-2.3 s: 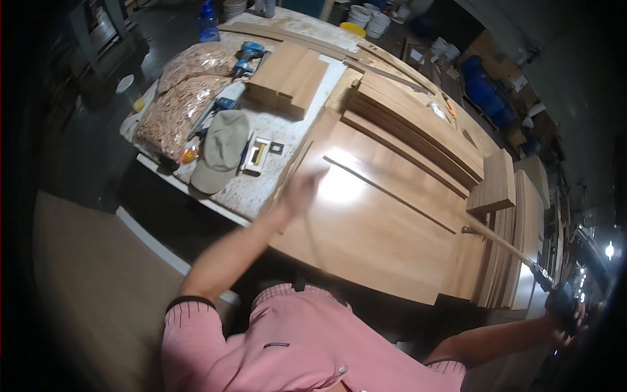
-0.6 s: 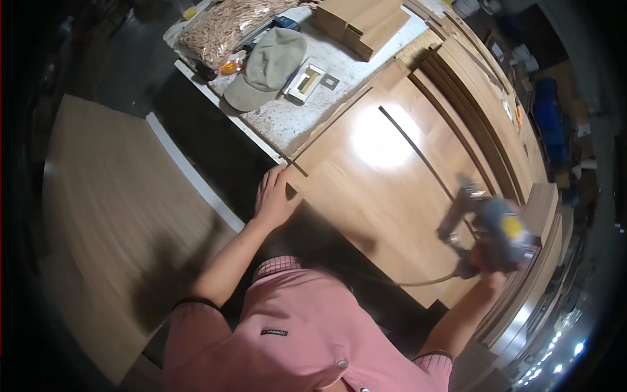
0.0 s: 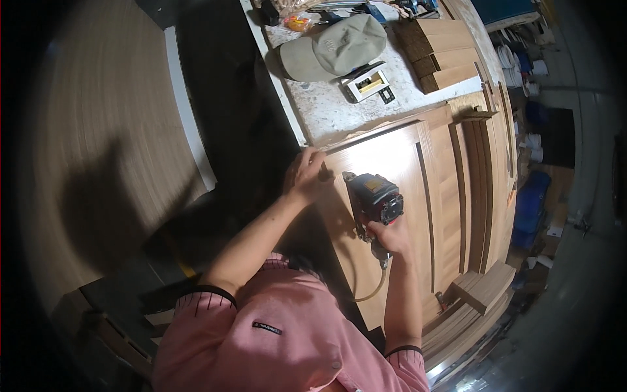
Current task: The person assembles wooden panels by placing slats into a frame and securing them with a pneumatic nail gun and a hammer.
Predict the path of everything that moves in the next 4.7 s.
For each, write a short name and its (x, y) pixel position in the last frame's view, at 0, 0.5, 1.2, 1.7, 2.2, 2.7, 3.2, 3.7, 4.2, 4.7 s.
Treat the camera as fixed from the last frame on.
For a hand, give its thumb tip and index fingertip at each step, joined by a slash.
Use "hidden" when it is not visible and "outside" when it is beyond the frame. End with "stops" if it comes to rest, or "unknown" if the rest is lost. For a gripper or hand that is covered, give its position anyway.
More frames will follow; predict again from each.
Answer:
gray pneumatic nail gun: (374, 204) (365, 197) (361, 193) (394, 184) (395, 178) (418, 171) (418, 164) (394, 209) (380, 268) (407, 315)
large wooden panel: (382, 225) (382, 225) (382, 225) (382, 225) (382, 225) (382, 225) (382, 225) (382, 225) (388, 232) (368, 218)
short wooden slat: (370, 134) (369, 133) (369, 133) (367, 133) (369, 133) (372, 130) (373, 131) (378, 137) (400, 145) (371, 118)
left hand: (331, 177)/(324, 154) (332, 180)/(324, 155) (334, 173)/(324, 157) (330, 178)/(324, 154) (328, 179)/(322, 154) (329, 177)/(322, 152) (328, 177)/(321, 155) (328, 177)/(325, 151) (348, 158)/(344, 138) (320, 121)/(320, 97)
right hand: (367, 222)/(372, 194) (357, 215)/(360, 192) (351, 207)/(357, 184) (387, 200)/(387, 186) (385, 192)/(388, 172) (407, 179)/(406, 176) (407, 173)/(406, 167) (379, 220)/(400, 190) (349, 264)/(375, 251) (399, 305)/(414, 306)

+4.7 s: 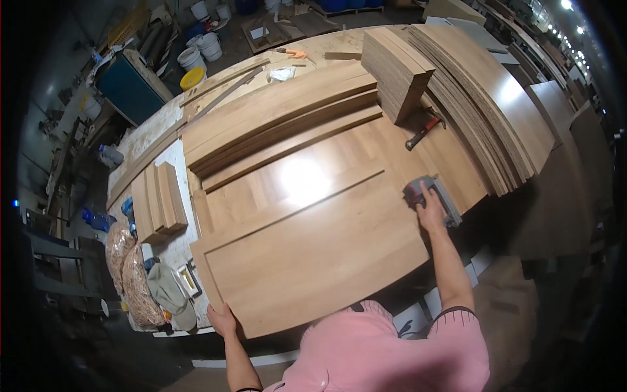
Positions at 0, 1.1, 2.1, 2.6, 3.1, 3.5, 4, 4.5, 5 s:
gray pneumatic nail gun: (429, 199) (441, 183) (441, 183) (441, 183) (441, 183) (437, 179) (462, 134) (409, 157) (397, 160)
short wooden slat: (209, 279) (219, 290) stops
short wooden slat: hidden (416, 189) (391, 213) (388, 213) (388, 210) (392, 218) (397, 214) (382, 208) (392, 216)
left hand: (224, 304)/(209, 303) (308, 262)/(300, 249) (363, 188)/(379, 174) (362, 182)/(372, 178) (396, 212)/(385, 195) (400, 207)/(382, 194) (402, 202)/(385, 192) stops
right hand: (417, 205)/(421, 184) (419, 232)/(428, 214) (399, 255)/(408, 237) (398, 253)/(404, 238) (402, 254)/(406, 238) (420, 192)/(439, 166) (463, 136)/(457, 128) (417, 162)/(394, 159) (400, 168)/(385, 165)

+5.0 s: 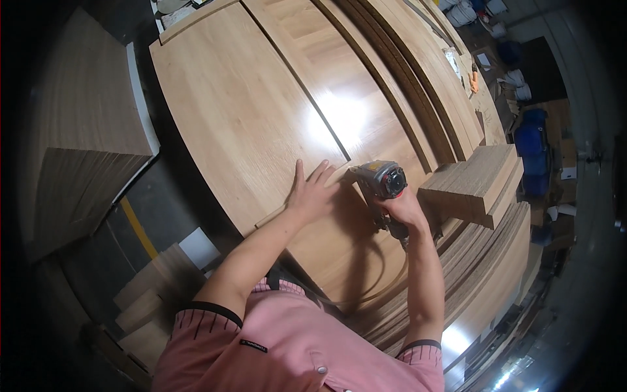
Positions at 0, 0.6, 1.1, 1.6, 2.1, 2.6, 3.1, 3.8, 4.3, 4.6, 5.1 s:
gray pneumatic nail gun: (381, 186) (387, 210) (322, 238) (298, 247) (291, 250) (291, 249) (303, 242) (324, 229) (343, 213) (342, 210) (372, 214)
left hand: (329, 203)/(336, 185) (326, 201)/(339, 180) (280, 236)/(276, 214) (283, 236)/(266, 210) (283, 234)/(267, 210) (282, 235)/(267, 210) (282, 234)/(268, 209) (281, 236)/(267, 211) (279, 233)/(266, 210) (279, 233)/(266, 211) (252, 221)/(239, 199)
right hand: (371, 193)/(372, 174) (378, 229)/(380, 207) (320, 254)/(320, 234) (298, 266)/(296, 243) (292, 267)/(289, 227) (290, 268)/(290, 226) (296, 262)/(302, 223) (316, 247)/(322, 208) (337, 221)/(342, 202) (335, 225)/(342, 201) (360, 235)/(369, 211)

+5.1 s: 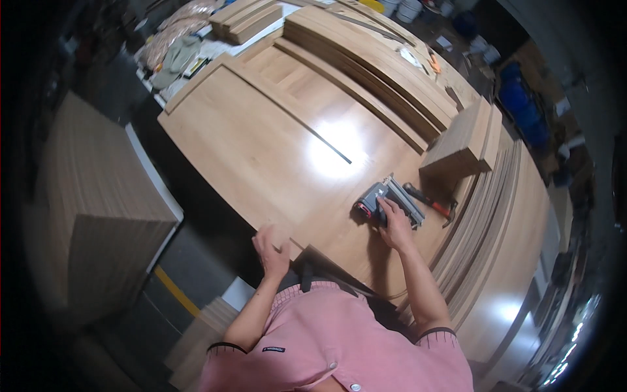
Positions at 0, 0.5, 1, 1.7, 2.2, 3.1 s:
large wooden panel: (257, 155) (257, 148) (257, 136) (263, 144) stops
short wooden slat: (328, 204) (329, 205) (344, 202) hidden hidden hidden
long wooden slat: hidden hidden hidden (361, 60) (361, 60) (215, 159)
left hand: (286, 242)/(269, 225) (248, 208)/(228, 195) (239, 212)/(237, 201) (183, 188)/(185, 191) (182, 169)/(184, 168) (191, 152)/(195, 141)
right hand: (382, 225)/(381, 201) (312, 227)/(332, 219) (324, 216)/(349, 216) (353, 75)/(367, 61) (370, 71)/(373, 59) (219, 185)/(226, 169)

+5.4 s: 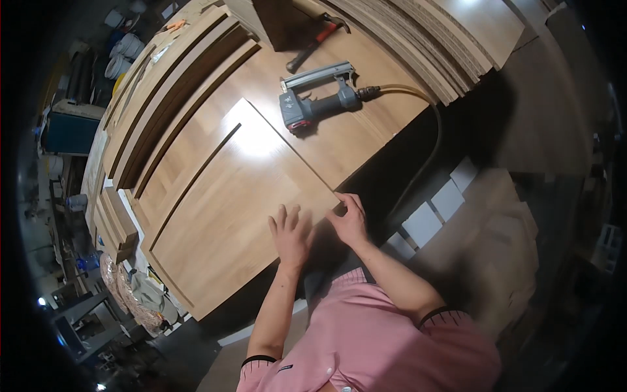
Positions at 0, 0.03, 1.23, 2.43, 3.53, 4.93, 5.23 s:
gray pneumatic nail gun: (315, 102) (315, 102) (370, 184) (342, 242) (206, 326) (228, 314) (221, 315)
long wooden slat: (263, 257) (261, 256) (266, 256) (261, 254) (248, 264) (253, 265) (260, 263)
left hand: (314, 230)/(307, 211) (314, 229)/(308, 209) (321, 223)/(314, 206) (303, 233)/(290, 212) (215, 311)/(195, 294) (227, 306)/(211, 290) (231, 299)/(216, 284)
right hand: (328, 211)/(337, 196) (327, 211)/(337, 196) (364, 202)/(364, 181) (348, 263)/(341, 224) (218, 335)/(202, 309) (234, 323)/(232, 301) (228, 319)/(223, 299)

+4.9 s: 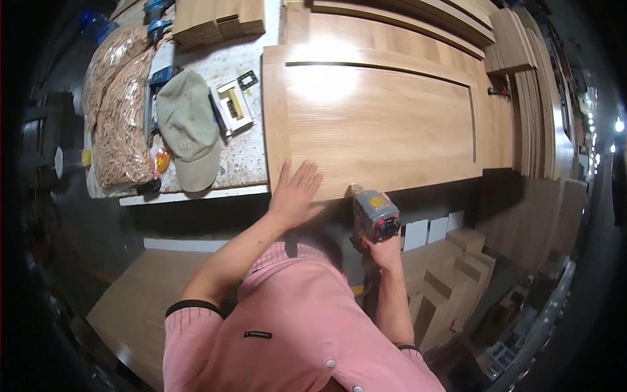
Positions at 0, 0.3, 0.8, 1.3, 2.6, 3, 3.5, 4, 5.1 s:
gray pneumatic nail gun: (376, 217) (367, 214) (401, 210) (414, 203) (467, 191) (465, 191) (477, 204) (498, 181) (502, 140)
short wooden slat: (276, 113) (276, 113) (276, 113) (276, 113) (276, 113) (276, 113) (276, 113) (276, 113) (284, 125)
short wooden slat: (477, 124) (477, 124) (477, 124) (477, 124) (477, 124) (477, 124) (477, 124) (477, 124) (489, 137)
left hand: (321, 207)/(319, 176) (331, 201)/(329, 173) (339, 201)/(337, 172) (370, 195)/(372, 170) (401, 190)/(403, 168) (398, 190)/(402, 168) (407, 189)/(414, 166) (413, 184)/(419, 166) (273, 175)/(255, 180)
right hand: (362, 231)/(375, 202) (358, 224)/(370, 195) (387, 227)/(401, 200) (406, 215)/(416, 188) (459, 203)/(466, 188) (459, 203)/(464, 186) (469, 214)/(483, 192) (495, 189)/(507, 171) (465, 169)/(474, 162)

